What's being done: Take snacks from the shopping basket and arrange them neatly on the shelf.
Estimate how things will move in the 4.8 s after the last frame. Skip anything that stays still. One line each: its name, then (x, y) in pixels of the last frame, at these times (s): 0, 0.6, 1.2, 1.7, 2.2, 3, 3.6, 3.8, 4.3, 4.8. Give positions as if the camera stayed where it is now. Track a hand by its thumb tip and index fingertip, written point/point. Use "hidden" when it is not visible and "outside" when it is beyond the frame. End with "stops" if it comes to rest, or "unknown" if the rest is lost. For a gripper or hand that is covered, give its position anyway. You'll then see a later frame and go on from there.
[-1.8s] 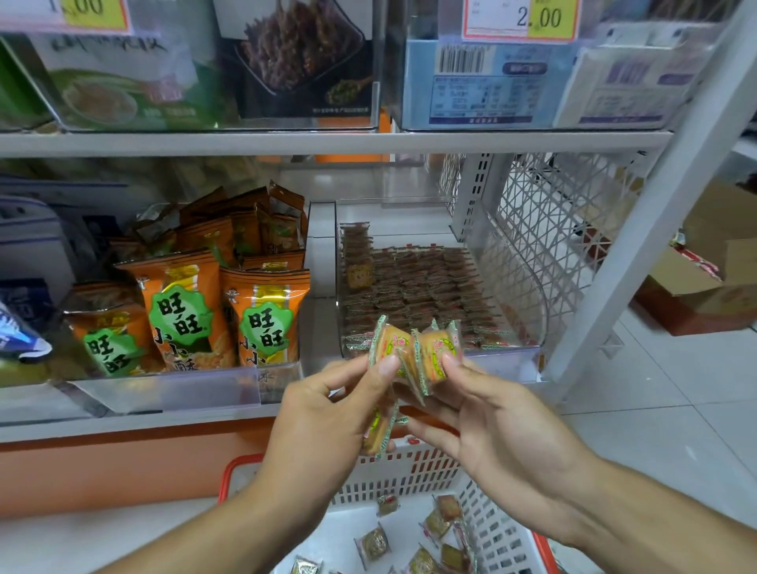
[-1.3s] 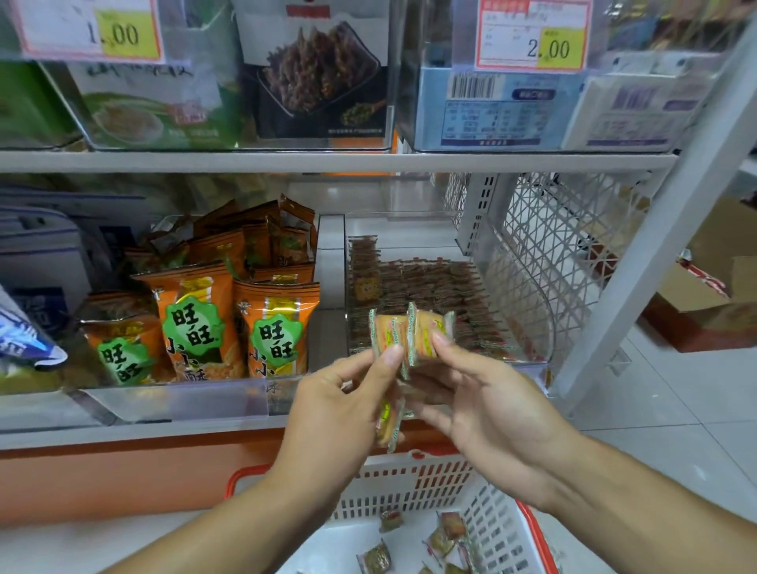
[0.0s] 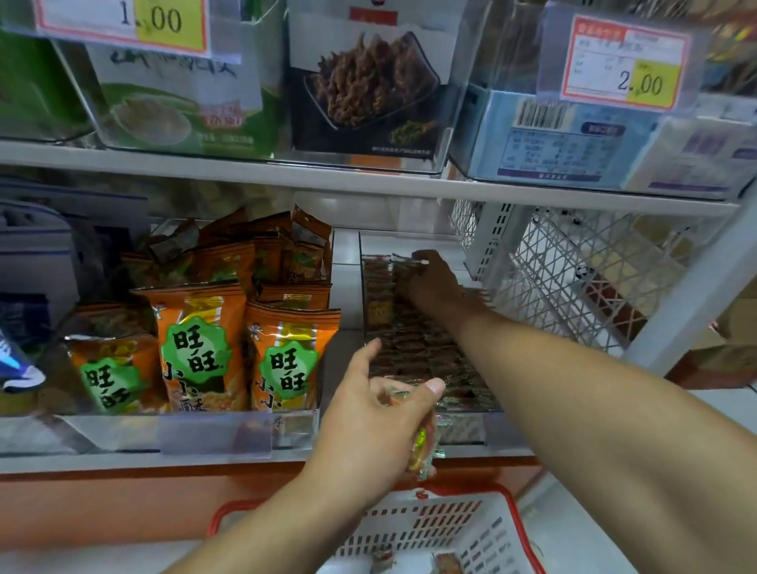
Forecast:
bunch of small wrapped biscuits: (420, 441) (417, 444) (413, 429) (394, 406) (394, 412) (429, 379) (419, 384) (436, 325) (411, 300) (409, 305)
left hand: (439, 370)/(372, 321) (434, 377)/(384, 338) (410, 365)/(398, 350) (359, 350)/(387, 338) (370, 368)/(388, 351) (405, 382)/(385, 309) (389, 361)/(405, 325) (423, 384)/(409, 317) (434, 396)/(399, 310) (395, 481)/(408, 445)
right hand: (401, 284)/(411, 257) (411, 276)/(405, 263) (414, 282)/(412, 254) (385, 442)/(412, 383) (401, 436)/(406, 414) (469, 392)/(445, 359) (423, 399)/(409, 364) (432, 337)/(441, 321) (410, 294)/(420, 263) (438, 339)/(426, 341)

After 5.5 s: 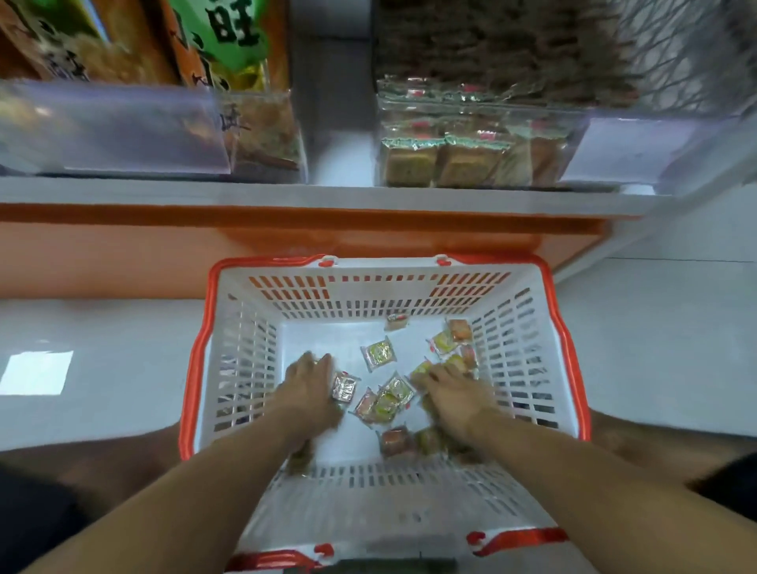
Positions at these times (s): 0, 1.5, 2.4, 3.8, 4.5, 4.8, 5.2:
bunch of small wrapped biscuits: (396, 400) (401, 397) (609, 24) (535, 8) outside outside outside
few yellow-label wrapped biscuits: hidden (376, 402) (389, 127) (389, 135) (401, 119) (421, 149) (396, 93)
left hand: (334, 411)/(329, 354) (387, 427)/(385, 412) (603, 151)/(505, 78) outside/(516, 2) outside outside outside
right hand: (451, 405)/(416, 369) (401, 419)/(400, 405) (549, 93)/(528, 73) (557, 118)/outside outside outside (624, 8)/outside

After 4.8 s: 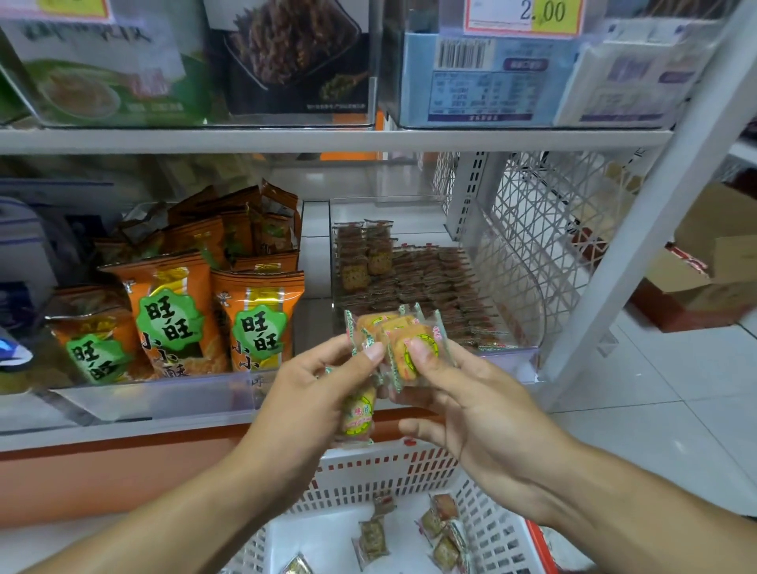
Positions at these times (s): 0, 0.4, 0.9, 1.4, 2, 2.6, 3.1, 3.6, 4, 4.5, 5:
bunch of small wrapped biscuits: (402, 346) (402, 336) (420, 395) (424, 345) (422, 353) (403, 345) (399, 273) (382, 267) (380, 266) (384, 271) (384, 271)
few yellow-label wrapped biscuits: (357, 411) (343, 390) (340, 424) (355, 419) (359, 433) (364, 421) (360, 393) (365, 395) (364, 394) (347, 369) (387, 337)
left hand: (389, 350)/(393, 335) (363, 315)/(372, 312) (395, 361)/(390, 396) (402, 345)/(431, 359) (400, 356)/(412, 394) (383, 326)/(418, 352) (363, 302)/(314, 277) (372, 310)/(332, 295) (371, 309)/(336, 297) (319, 287)/(341, 293) (350, 315)/(382, 310)
right hand: (408, 352)/(387, 343) (413, 372)/(403, 335) (419, 423)/(409, 376) (430, 353)/(394, 297) (434, 361)/(405, 333) (398, 351)/(385, 293) (378, 300)/(387, 263) (385, 270)/(378, 237) (383, 270)/(362, 244) (376, 283)/(380, 253) (392, 351)/(405, 316)

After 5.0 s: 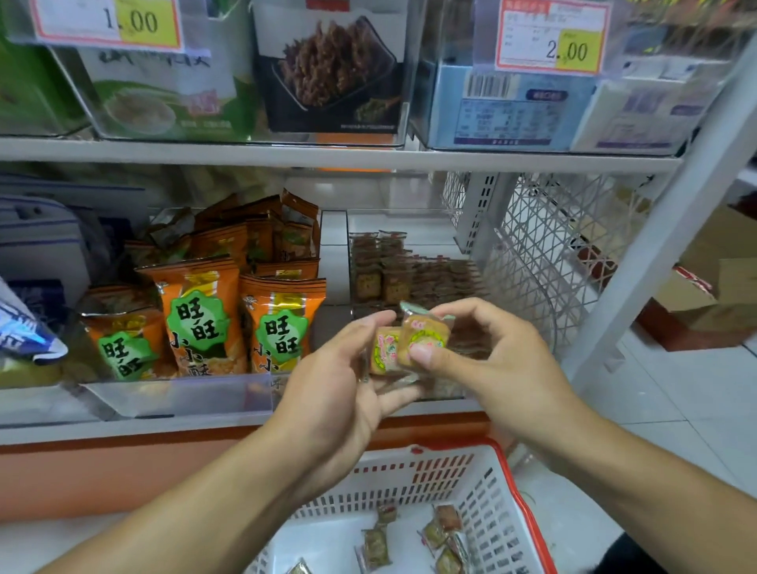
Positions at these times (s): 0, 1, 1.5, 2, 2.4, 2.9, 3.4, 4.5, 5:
few yellow-label wrapped biscuits: (408, 344) (439, 268) (422, 252) stops
left hand: (371, 322)/(401, 319) (432, 379)/(424, 318) (432, 383)/(424, 326) (433, 387)/(426, 326) (431, 388)/(423, 326) (427, 402)/(423, 336) outside/(366, 561) outside outside
right hand: (412, 358)/(425, 325) (430, 275)/(441, 260) (428, 251)/(442, 232) (419, 243)/(431, 230) (428, 244)/(423, 235) (447, 243)/(438, 224) (418, 526)/(405, 520) outside outside/(374, 567)

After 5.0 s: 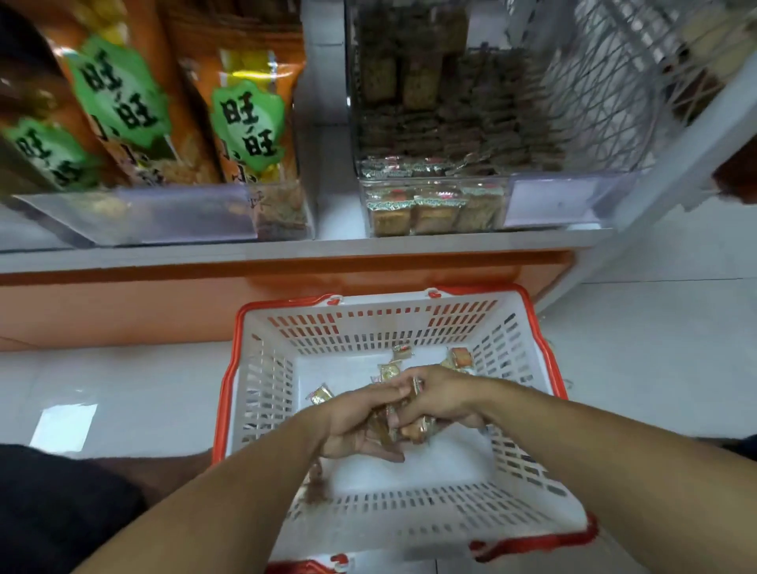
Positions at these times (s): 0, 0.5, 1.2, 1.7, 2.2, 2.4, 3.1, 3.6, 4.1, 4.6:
handful of small wrapped biscuits: (400, 417) (419, 268) (383, 144) (370, 104) (410, 68) (418, 91) (402, 155) (413, 184) (406, 158) (386, 124)
left hand: (419, 400)/(420, 407) (414, 257)/(423, 252) (419, 183)/(415, 186) (413, 155)/(375, 121) (395, 107)/(423, 159) (410, 154)/(429, 180) (439, 188)/(454, 170) (465, 234)/(444, 203) (436, 215)/(412, 157) (396, 130)/(445, 173)
right hand: (393, 428)/(385, 392) (407, 270)/(411, 198) (454, 59)/(415, 26) (422, 158)/(411, 135) (452, 172)/(480, 104) (477, 188)/(489, 122) (468, 211)/(461, 202) (456, 202)/(443, 172) (505, 160)/(461, 138) (451, 232)/(420, 196)

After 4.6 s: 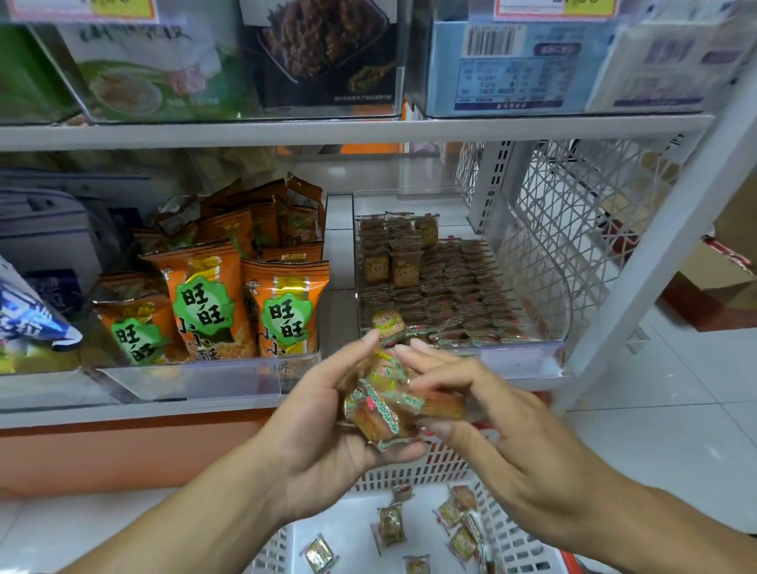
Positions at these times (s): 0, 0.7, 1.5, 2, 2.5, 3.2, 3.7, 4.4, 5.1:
handful of small wrapped biscuits: (388, 398) (403, 386) (386, 367) (400, 349) (379, 342) (353, 332) (318, 307) (328, 316) (358, 339)
small stack of wrapped biscuits: (440, 404) (500, 322) (474, 323) (435, 229) (430, 235) (417, 223) stops
small stack of wrapped biscuits: hidden hidden hidden hidden hidden hidden (370, 310) (395, 279) (386, 287)
left hand: (391, 343)/(425, 363) (420, 410)/(425, 334) (423, 377)/(401, 316) (433, 353)/(418, 305) (415, 340)/(395, 300) (345, 331)/(345, 286) (354, 323)/(318, 253) (312, 281)/(340, 273) (373, 320)/(374, 289)
right hand: (431, 415)/(409, 391) (497, 337)/(471, 316) (457, 340)/(452, 319) (447, 246)/(437, 223) (430, 246)/(447, 207) (392, 340)/(392, 312) (373, 310)/(358, 298) (397, 281)/(382, 248) (389, 285)/(371, 287)

